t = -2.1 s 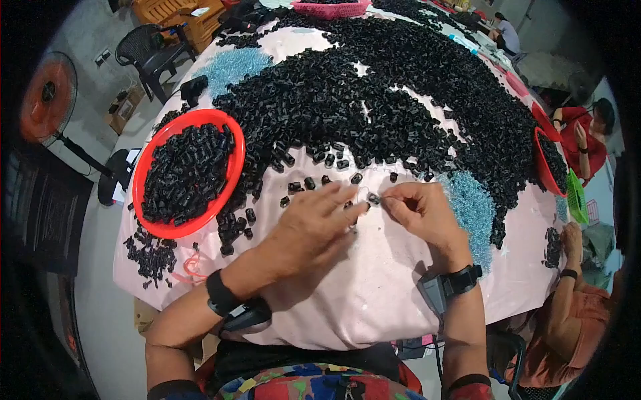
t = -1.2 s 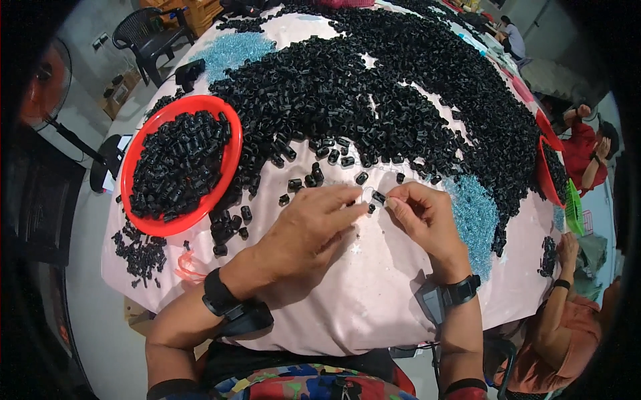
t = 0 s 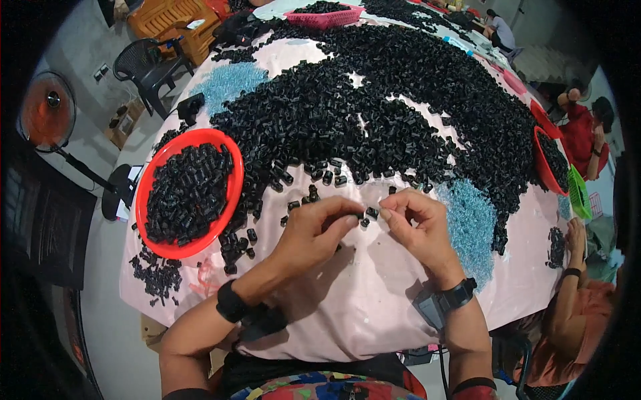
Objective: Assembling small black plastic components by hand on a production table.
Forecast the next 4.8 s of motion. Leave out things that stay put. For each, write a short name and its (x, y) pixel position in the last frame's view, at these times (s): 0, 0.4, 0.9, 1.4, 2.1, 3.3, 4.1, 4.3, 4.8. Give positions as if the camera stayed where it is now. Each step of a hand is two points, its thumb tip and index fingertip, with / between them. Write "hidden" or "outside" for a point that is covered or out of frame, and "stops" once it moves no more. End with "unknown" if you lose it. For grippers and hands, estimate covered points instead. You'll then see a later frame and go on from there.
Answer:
black plastic socket shell: (359, 214) (356, 230) (355, 229) (333, 217) (349, 228) (354, 234) (355, 233) (355, 230) (358, 226)
left hand: (352, 222)/(358, 213) (351, 235)/(362, 227) (350, 236)/(361, 229) (329, 220)/(338, 214) (346, 231)/(356, 225) (353, 241)/(360, 232) (355, 240)/(360, 234) (357, 237)/(363, 231) (358, 228)/(364, 234)
right hand: (383, 215)/(382, 208) (374, 235)/(367, 224) (378, 231)/(366, 219) (392, 214)/(384, 203) (373, 228)/(369, 219) (372, 239)/(364, 227) (368, 236)/(363, 226) (368, 242)/(362, 223) (359, 249)/(357, 218)

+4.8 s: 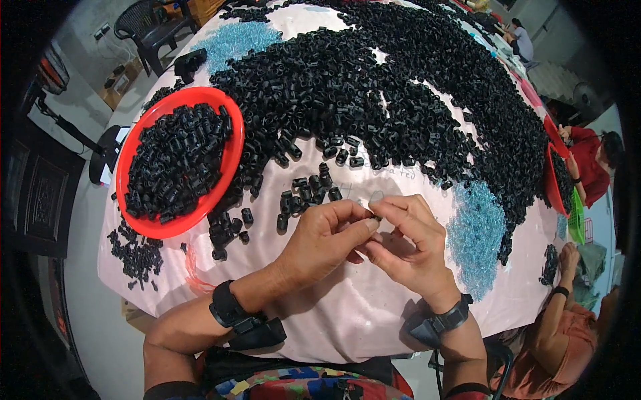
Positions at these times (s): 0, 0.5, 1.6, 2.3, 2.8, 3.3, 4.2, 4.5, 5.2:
left hand: (373, 220)/(377, 226) (371, 225)/(384, 238) (368, 217)/(376, 224) (237, 144)/(252, 153) (305, 205)/(310, 185) (371, 183)/(385, 147) (361, 209)/(376, 196) (367, 219)/(388, 204) (336, 280)/(363, 259)
right hand: (370, 243)/(374, 208) (375, 237)/(376, 204) (372, 243)/(376, 209) (380, 227)/(378, 206) (398, 200)/(397, 184) (410, 195)/(407, 175) (427, 188)/(424, 181) (434, 186)/(430, 180) (443, 196)/(441, 189)

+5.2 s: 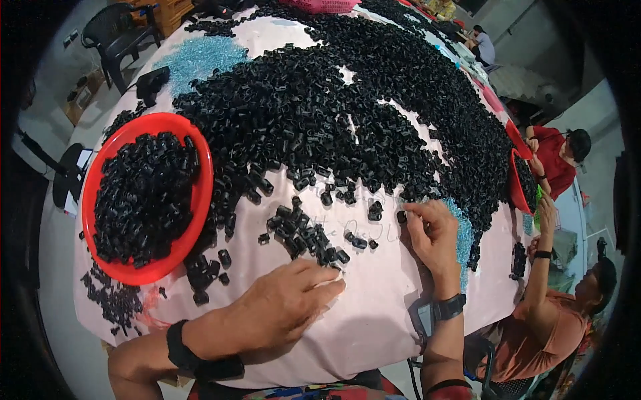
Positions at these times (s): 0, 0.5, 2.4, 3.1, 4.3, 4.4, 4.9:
black plastic socket shell: hidden hidden (353, 246) (339, 250) (353, 255) stops
left hand: (318, 307)/(342, 286) (319, 297)/(339, 275) (344, 248)/(355, 236) (335, 242)/(347, 230) (344, 251)/(353, 245) stops
right hand: (411, 214)/(409, 208) (401, 214)/(401, 203) (378, 222)/(372, 216) (367, 250)/(365, 240) (360, 264)/(357, 249) stops

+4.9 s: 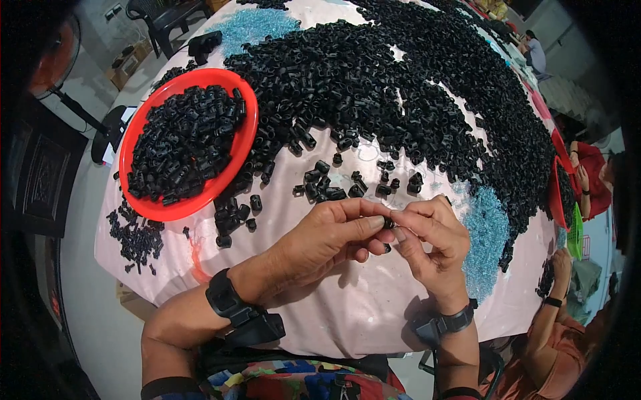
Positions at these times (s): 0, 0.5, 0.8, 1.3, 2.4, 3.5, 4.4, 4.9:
black plastic socket shell: (388, 223) (387, 223) (390, 223) (358, 182) (383, 218) (382, 228) (387, 216) (392, 225)
small black plastic insert: hidden hidden hidden (405, 213) (394, 217) (389, 228) (393, 222) (395, 218)
left hand: (379, 220)/(391, 215) (379, 221)/(388, 219) (382, 222)/(391, 219) (351, 181)/(356, 173) (381, 222)/(386, 213) (380, 236)/(380, 230) (386, 221)/(390, 222) (386, 214)/(399, 222)
right hand: (392, 233)/(393, 215) (401, 232)/(401, 217) (399, 228)/(399, 216) (404, 221)/(408, 210) (397, 223)/(395, 209) (394, 232)/(390, 224) (385, 238)/(389, 208) (386, 235)/(390, 201)

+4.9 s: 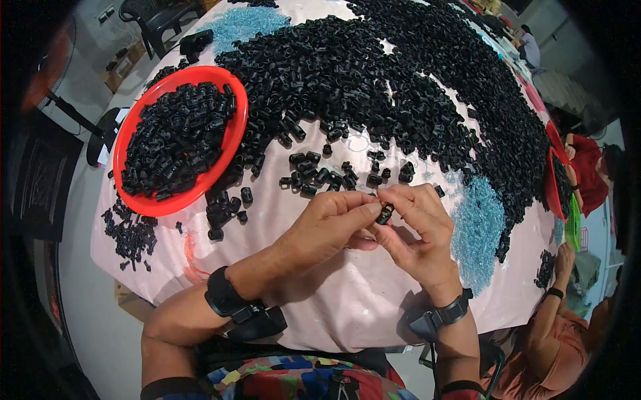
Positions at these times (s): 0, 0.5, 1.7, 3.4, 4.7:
left hand: (378, 204)/(391, 212) (377, 219)/(385, 231) (380, 213)/(386, 219) (346, 242)/(360, 202) (353, 229)/(366, 208)

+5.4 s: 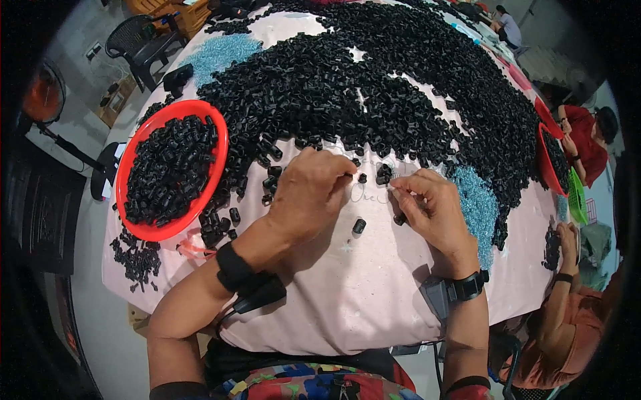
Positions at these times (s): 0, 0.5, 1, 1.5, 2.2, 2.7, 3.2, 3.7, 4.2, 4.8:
black plastic socket shell: (359, 227) (359, 227) (359, 227) (360, 222) (352, 217) (357, 219) (360, 218) (345, 205) (359, 222) (360, 218)
small black plastic insert: (400, 219) (389, 218) (379, 217) (400, 218) hidden hidden hidden (387, 208) (370, 221) (372, 214)
left hand: (341, 180)/(352, 168) (371, 199)/(374, 191) (350, 183)/(357, 173) (363, 233)/(357, 215) (352, 222)/(356, 208) (355, 225)/(362, 216) (357, 223)/(364, 214) (347, 208)/(351, 200) (360, 228)/(370, 216) (358, 225)/(363, 214)
right hand: (400, 195)/(397, 186) (375, 214)/(377, 196) (388, 217)/(387, 209) (404, 187)/(405, 181) (388, 211)/(387, 201) (379, 223)/(372, 213) (381, 222)/(370, 212) (393, 211)/(391, 202) (376, 228)/(365, 214) (376, 222)/(368, 209)

